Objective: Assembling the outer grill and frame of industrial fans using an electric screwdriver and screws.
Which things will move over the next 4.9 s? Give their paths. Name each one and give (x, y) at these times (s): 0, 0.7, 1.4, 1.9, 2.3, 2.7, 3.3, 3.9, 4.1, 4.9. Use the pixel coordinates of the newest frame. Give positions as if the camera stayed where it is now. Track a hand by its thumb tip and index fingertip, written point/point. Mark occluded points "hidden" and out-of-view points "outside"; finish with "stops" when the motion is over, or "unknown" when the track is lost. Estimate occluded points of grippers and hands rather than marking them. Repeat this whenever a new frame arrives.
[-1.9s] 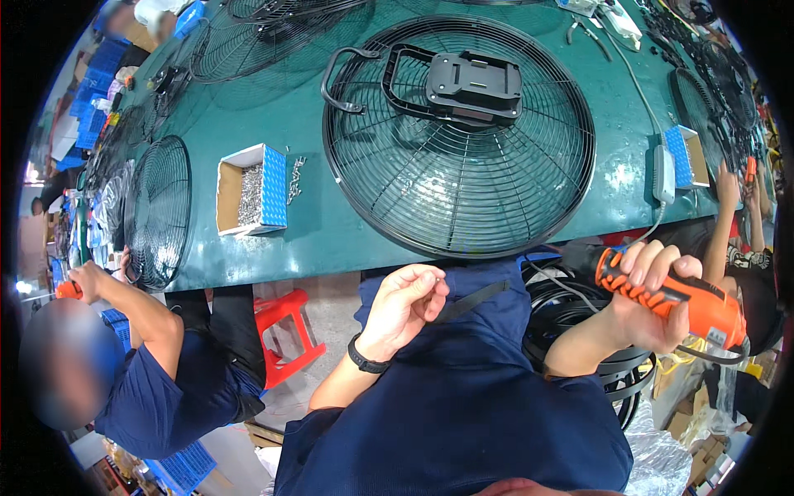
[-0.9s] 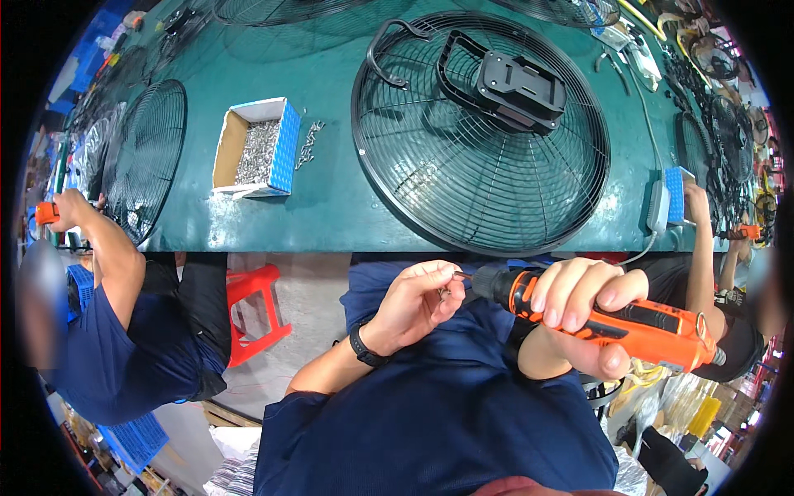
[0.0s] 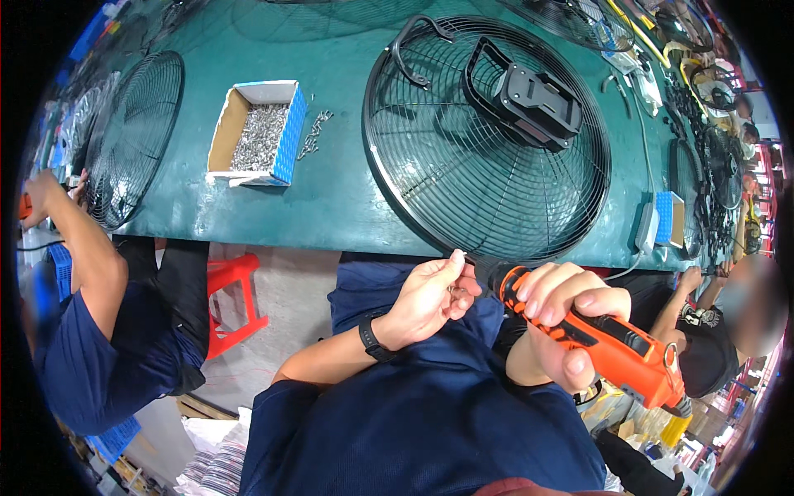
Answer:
orange electric screwdriver: (589, 329) (568, 276) (626, 282) (664, 235) (662, 248) (658, 251) (652, 234) (649, 277) (636, 302) (619, 196)
left hand: (455, 252)/(468, 273) (449, 261)/(463, 269) (427, 255)/(440, 249) (393, 79)/(373, 65) (399, 49)/(392, 44) (387, 41)/(391, 25) (247, 101)/(245, 96) (240, 125)/(245, 115) (236, 104)/(242, 97) (412, 231)/(412, 230)
right hand: (569, 367)/(592, 302) (518, 305)/(534, 248) (657, 297)/(652, 252) (661, 218)/(662, 217) (661, 231)/(660, 228) (657, 232)/(665, 229) (658, 218)/(658, 211) (653, 260)/(659, 253) (641, 286)/(654, 276) (602, 177)/(610, 183)

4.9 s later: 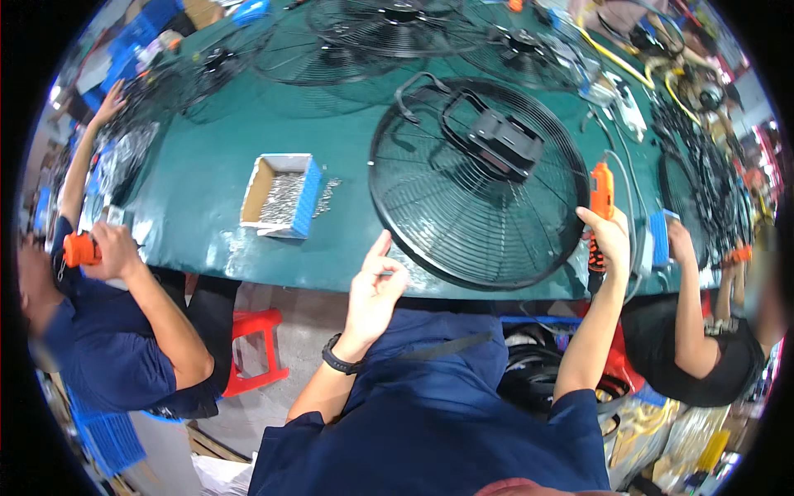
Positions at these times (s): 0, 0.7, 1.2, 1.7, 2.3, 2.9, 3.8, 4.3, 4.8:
orange electric screwdriver: (600, 223) (587, 243) (607, 283) (582, 282) (521, 287) (531, 305) (532, 314) (547, 339) (579, 360)
left hand: (404, 273)/(405, 273) (383, 233)/(383, 237) (355, 247)/(358, 244) (407, 290)/(414, 287) (396, 290)/(409, 291) (407, 298)/(420, 301) (411, 301)/(425, 306) (435, 303)/(444, 308) (464, 312)/(476, 316)
right hand: (580, 209)/(591, 214) (570, 229)/(579, 233) (592, 276)/(602, 258) (619, 293)/(598, 243) (543, 310)/(527, 247) (548, 326)/(535, 265) (546, 341)/(536, 279) (554, 367)/(557, 308) (572, 389)/(592, 338)

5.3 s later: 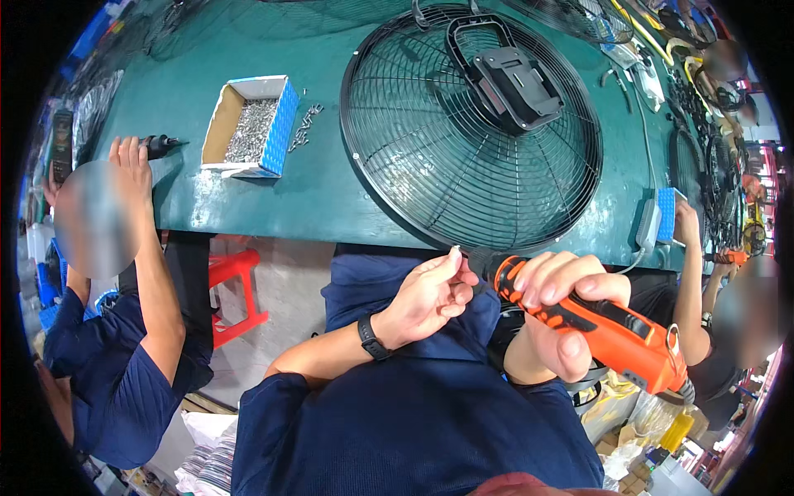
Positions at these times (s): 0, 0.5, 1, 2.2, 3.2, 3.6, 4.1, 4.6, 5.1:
orange electric screwdriver: (589, 322) (562, 264) (576, 256) (646, 236) stops
black fan grill with motor: (471, 128) (471, 128) (471, 128) (471, 128) (482, 121) (486, 121) (518, 84) (643, 175) (610, 141)
left hand: (453, 251)/(467, 272) (453, 259)/(462, 269) (439, 263)/(449, 264) (439, 235)/(404, 169) (395, 206)/(353, 159) (389, 202)/(351, 156) (382, 200)/(361, 117) (486, 86)/(467, 29) (436, 94)/(447, 37)
right hand: (569, 351)/(596, 287) (502, 269)/(529, 217) (487, 268)/(508, 215) (578, 161)/(591, 150) (472, 89)/(502, 59) (491, 86)/(524, 62) (644, 141)/(652, 125) (670, 210)/(661, 178) (647, 163)/(626, 129)

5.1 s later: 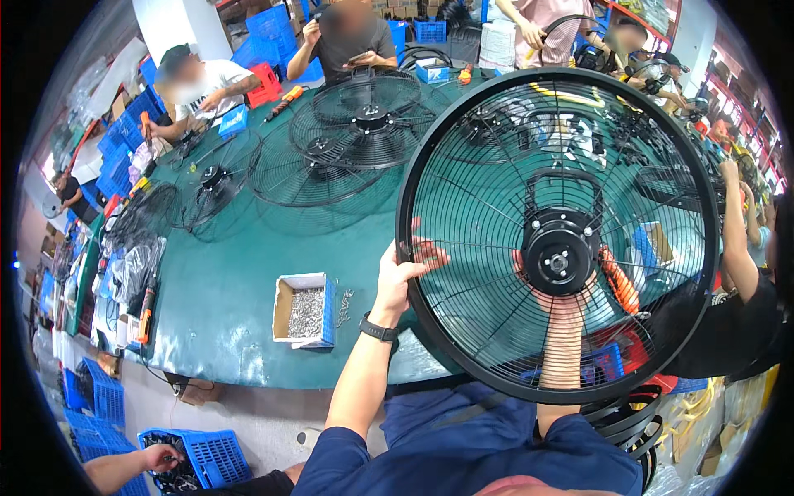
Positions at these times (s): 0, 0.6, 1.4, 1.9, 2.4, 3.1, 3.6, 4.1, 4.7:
black fan grill with motor: (558, 236) (555, 238) (560, 238) (558, 245) (554, 254) (565, 246) (567, 243) (576, 249) (558, 237)
left hand: (424, 268)/(420, 222) (412, 278)/(412, 213) (414, 277)/(412, 213) (416, 278)/(414, 213) (416, 278)/(412, 211) (408, 278)/(408, 214) (405, 282)/(406, 216) (416, 284)/(433, 221) (410, 267)/(427, 224)
right hand: (584, 237)/(561, 222) (590, 243)/(564, 228) (596, 251)/(565, 233) (596, 257)/(564, 239) (584, 241)/(558, 225) (592, 262)/(571, 239) (588, 270)/(576, 244) (598, 264)/(581, 245) (624, 336)/(646, 279)

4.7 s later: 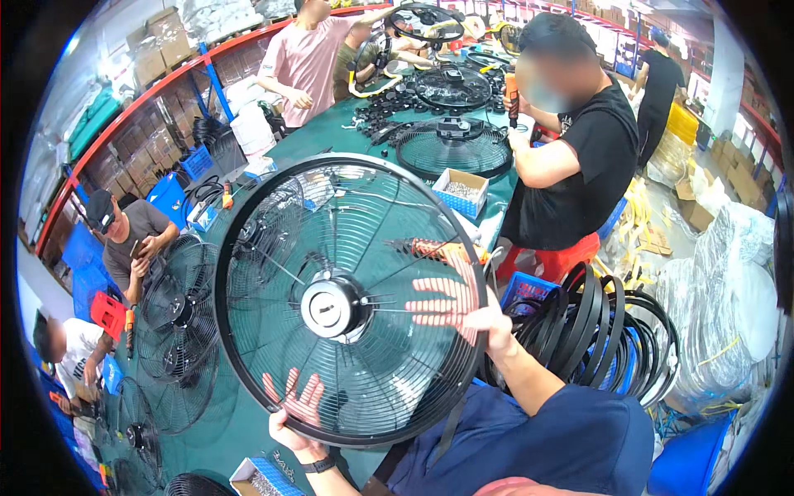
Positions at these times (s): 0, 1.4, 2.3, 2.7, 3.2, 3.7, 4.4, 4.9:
black fan grill with motor: (347, 300) (384, 130) hidden hidden hidden hidden hidden hidden
left hand: (281, 414)/(266, 372) (313, 398)/(320, 373) (314, 398)/(318, 375) (309, 398)/(317, 374) (304, 398)/(313, 372) (301, 398)/(311, 373) (307, 396)/(321, 372) (311, 395)/(323, 372)
right hand: (470, 319)/(450, 250) (369, 81)/(393, 60) (419, 248)/(416, 226) (609, 283)/(618, 273) (662, 359)/(674, 367) (650, 350)/(657, 355) (657, 378)/(656, 394) (655, 359)/(659, 366)

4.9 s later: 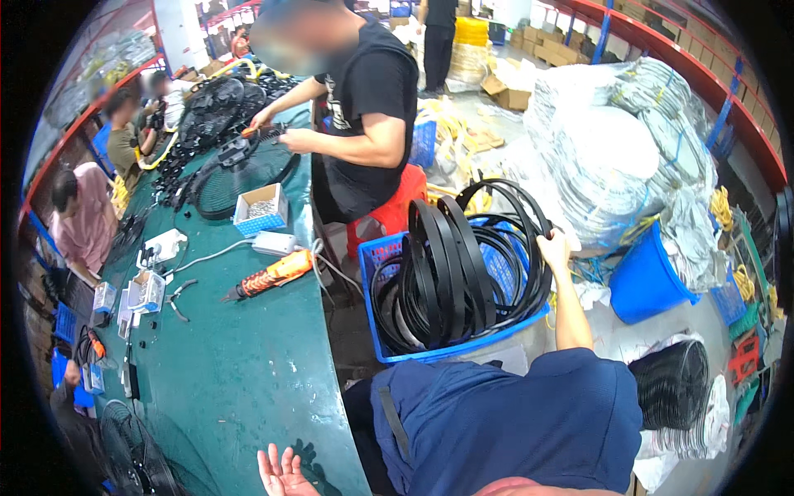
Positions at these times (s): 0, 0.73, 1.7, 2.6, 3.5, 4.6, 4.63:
black fan frame ring: (499, 252) (530, 228) hidden (170, 454) (162, 431) (186, 455) (176, 451)
left hand: (267, 480)/(259, 453) (267, 480)/(260, 454) (281, 473)/(264, 445) outside outside outside outside
right hand: (540, 237)/(548, 240) (563, 208)/(564, 206) unknown

